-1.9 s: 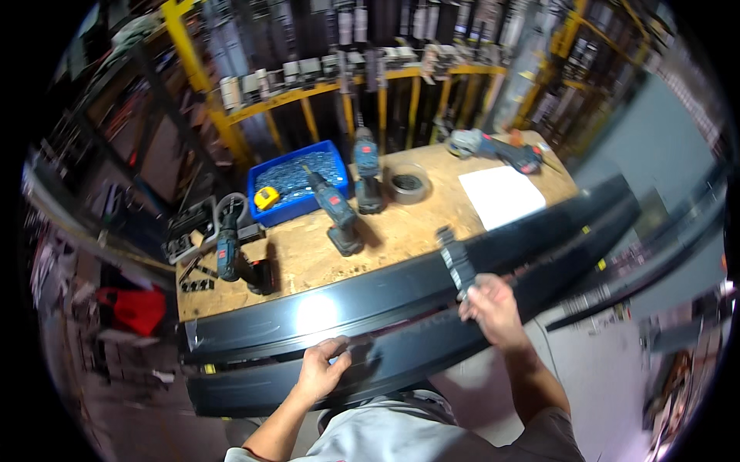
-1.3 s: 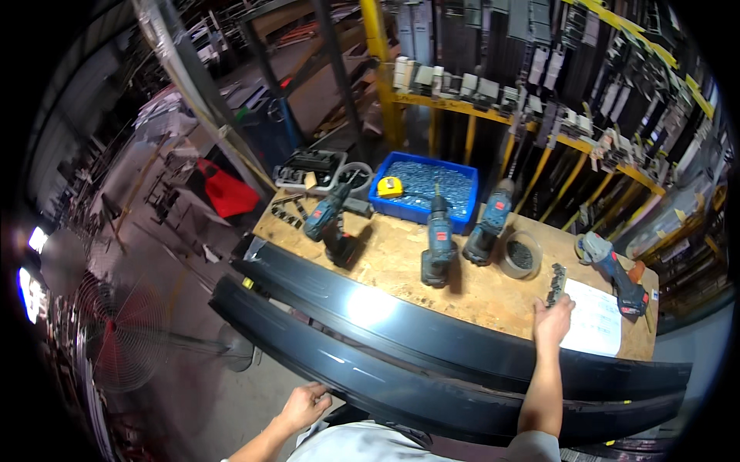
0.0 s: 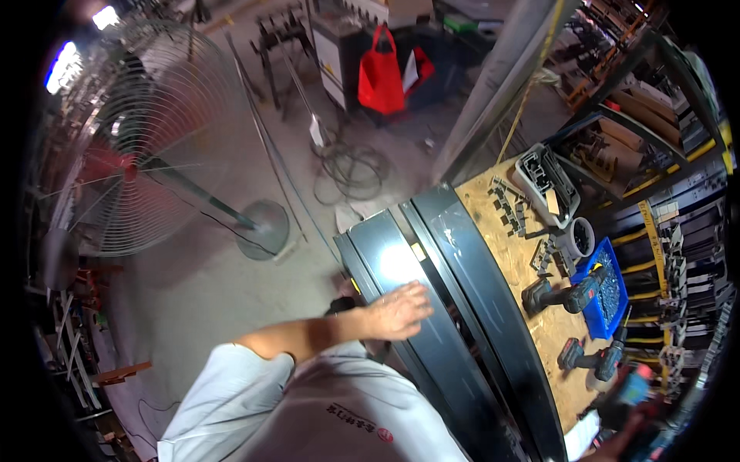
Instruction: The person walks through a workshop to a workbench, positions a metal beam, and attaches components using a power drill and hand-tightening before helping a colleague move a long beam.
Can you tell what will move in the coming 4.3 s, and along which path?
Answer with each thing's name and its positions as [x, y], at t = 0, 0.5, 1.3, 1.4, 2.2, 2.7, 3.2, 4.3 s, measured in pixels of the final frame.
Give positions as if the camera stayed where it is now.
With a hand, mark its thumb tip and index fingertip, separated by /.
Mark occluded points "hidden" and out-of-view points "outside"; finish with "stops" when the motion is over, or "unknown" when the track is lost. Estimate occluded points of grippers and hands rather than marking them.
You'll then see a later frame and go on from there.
blue cordless drill with twist bit: [628, 395] [375, 312] [360, 285] [352, 279] [357, 266] [435, 236] [439, 235] [429, 231]
long dark metal beam: [434, 341] [397, 271] [396, 271] [399, 274] [380, 243] [406, 305] [411, 303] [419, 315]
left hand: [416, 327]/[430, 310] [429, 310]/[436, 299] [440, 311]/[444, 300] [440, 317]/[446, 306] [420, 300]/[427, 280] [454, 287]/[456, 272] [455, 290]/[454, 275] [448, 297]/[462, 283]
right hand: [557, 386]/[588, 361] [362, 326]/[378, 272] [346, 298]/[364, 246] [345, 286]/[358, 238] [357, 269]/[359, 235] [421, 245]/[431, 211] [427, 240]/[435, 210] [424, 238]/[425, 203]

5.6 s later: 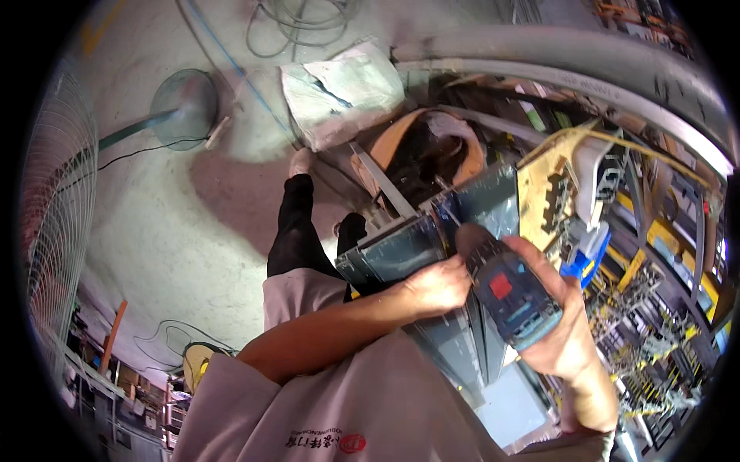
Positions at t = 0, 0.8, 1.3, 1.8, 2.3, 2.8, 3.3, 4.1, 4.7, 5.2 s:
blue cordless drill with twist bit: [509, 291] [589, 321] [605, 249] [610, 224] [579, 212] [649, 311] [545, 421] [569, 375] [562, 341] [559, 340]
long dark metal beam: [439, 335] [432, 324] [418, 311] stops
long dark metal beam: [491, 214] [491, 214] [506, 287] [506, 287] [503, 293] [508, 298] [503, 293] [465, 294] [482, 293] [478, 291]
left hand: [464, 294]/[471, 281] [458, 291]/[463, 272] [490, 257]/[505, 236] [492, 259]/[501, 237] [493, 256]/[502, 236] [488, 250]/[506, 229] [470, 233]/[491, 211] [449, 217]/[465, 195] [460, 246]/[472, 223] [460, 273]/[479, 252]
right hand: [504, 319]/[513, 246] [553, 329]/[576, 261] [571, 267]/[568, 243] [578, 257]/[579, 212] [545, 226]/[543, 202] [595, 304]/[603, 268] [498, 407]/[515, 394] [555, 362]/[562, 343] [548, 335]/[553, 318] [482, 324]/[504, 324]

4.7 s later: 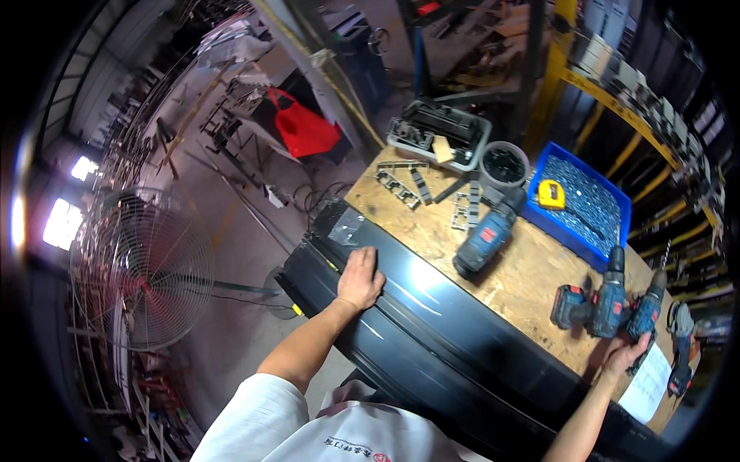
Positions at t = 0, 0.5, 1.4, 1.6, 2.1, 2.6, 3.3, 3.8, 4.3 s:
long dark metal beam: [419, 375] [419, 375] [419, 375] [419, 375] [419, 375] [431, 364] [516, 412] [520, 414] [499, 394]
long dark metal beam: [465, 323] [434, 319] [418, 283] [468, 291] [485, 304] [479, 315] [558, 384] stops
left hand: [380, 273]/[372, 250] [385, 292]/[384, 265] [400, 297]/[403, 272] [405, 292]/[410, 269] [410, 287]/[412, 267] [405, 338]/[408, 319] [380, 348]/[395, 334] [368, 317]/[373, 311] [361, 302]/[367, 298]
right hand: [648, 335]/[644, 307] [502, 368]/[540, 357] unknown

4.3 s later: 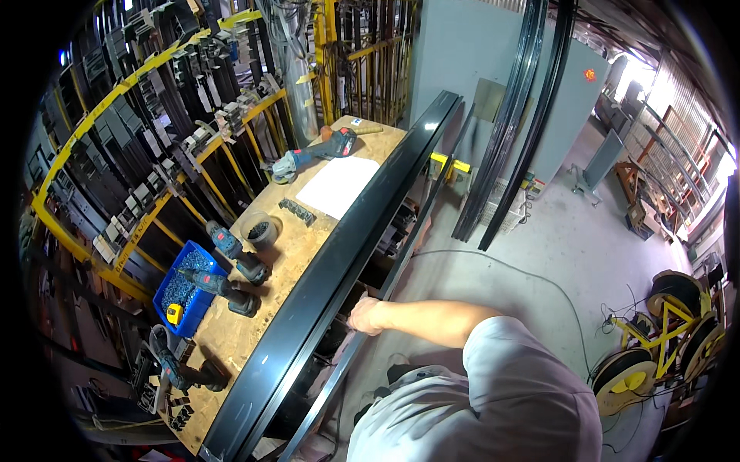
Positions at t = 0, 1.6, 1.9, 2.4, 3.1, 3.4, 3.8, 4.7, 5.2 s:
long dark metal beam: [361, 335] [367, 346] [367, 346] [367, 346] [367, 346] [367, 346] [367, 346] [394, 289] [384, 301]
long dark metal beam: [314, 296] [327, 286] [320, 304] [318, 323] [283, 318] [294, 322] [302, 314] [325, 275] [325, 275]
left hand: [276, 460]/[275, 456] [350, 300]/[347, 301] [337, 335]/[335, 336] [333, 354]/[321, 352] [287, 331]/[279, 334] [287, 353]/[281, 354] [272, 369]/[266, 365] [346, 383]/[336, 380] [326, 416]/[313, 407]
right hand: [371, 327]/[365, 326] [385, 208]/[368, 190] [393, 212]/[371, 197] [383, 217]/[374, 214] [370, 204]/[364, 196] [362, 227]/[361, 216] [346, 255]/[343, 244] [413, 229]/[416, 212] [424, 206]/[435, 209]

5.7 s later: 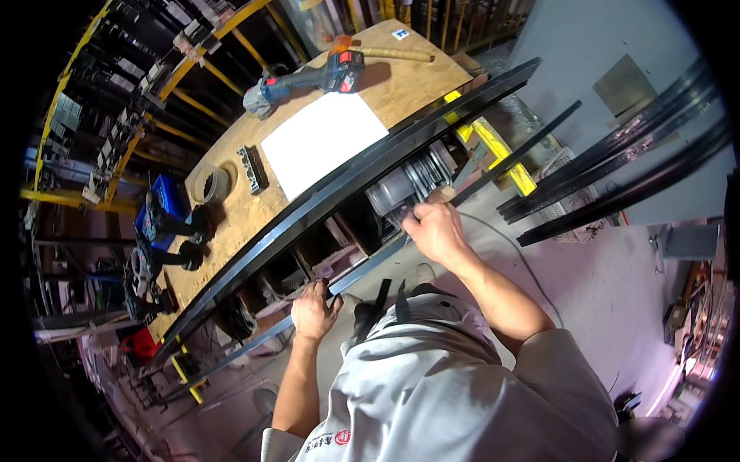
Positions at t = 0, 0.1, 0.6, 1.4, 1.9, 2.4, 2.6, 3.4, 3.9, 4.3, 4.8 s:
long dark metal beam: [358, 273] [353, 277] [342, 290] [331, 298] [333, 303] [334, 301] [325, 304] [306, 317] [349, 281] [399, 257] [319, 295]
clear protective film strip: hidden hidden hidden hidden hidden hidden hidden [416, 242] [419, 234] [474, 182] [418, 226]
left hand: [339, 302]/[324, 288] [338, 303]/[324, 294] [402, 267]/[389, 252] [418, 248]/[415, 237] [421, 244]/[418, 237] [426, 237]/[419, 235] [425, 235]/[417, 235] [411, 242]/[405, 248] [391, 254]/[390, 262] [363, 252]/[373, 264] [323, 267]/[341, 263]
right hand: [400, 219]/[413, 222] [390, 199]/[399, 202] [423, 237]/[422, 230] [428, 235]/[429, 229] [439, 246]/[439, 236] [434, 239]/[436, 232] [430, 236]/[433, 230] [426, 234]/[436, 232] [457, 221]/[456, 215] [502, 148]/[514, 146] [482, 162]/[460, 129]

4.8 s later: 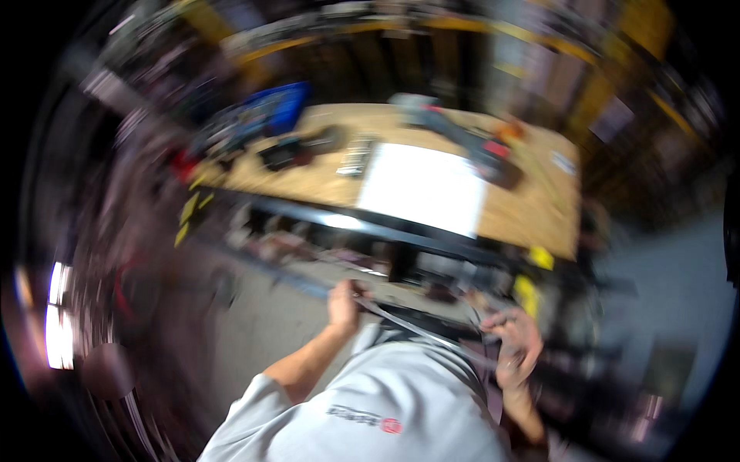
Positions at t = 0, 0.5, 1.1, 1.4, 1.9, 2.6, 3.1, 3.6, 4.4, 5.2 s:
long dark metal beam: [324, 291] [335, 300] [293, 263] [262, 260] [233, 259] [192, 243] [415, 265] stops
clear protective film strip: [416, 329] [158, 450] [239, 340] [237, 307] [208, 263] [160, 226] [193, 253] [185, 250] [327, 350] [478, 301]
right hand: [486, 347]/[509, 306] [443, 339]/[452, 314] [387, 313]/[387, 279] [286, 285]/[283, 255] [232, 273]/[240, 254] [193, 251]/[202, 222] [190, 251]/[195, 254] [187, 266]/[195, 270] [362, 361]/[366, 367] [460, 319]/[526, 272]

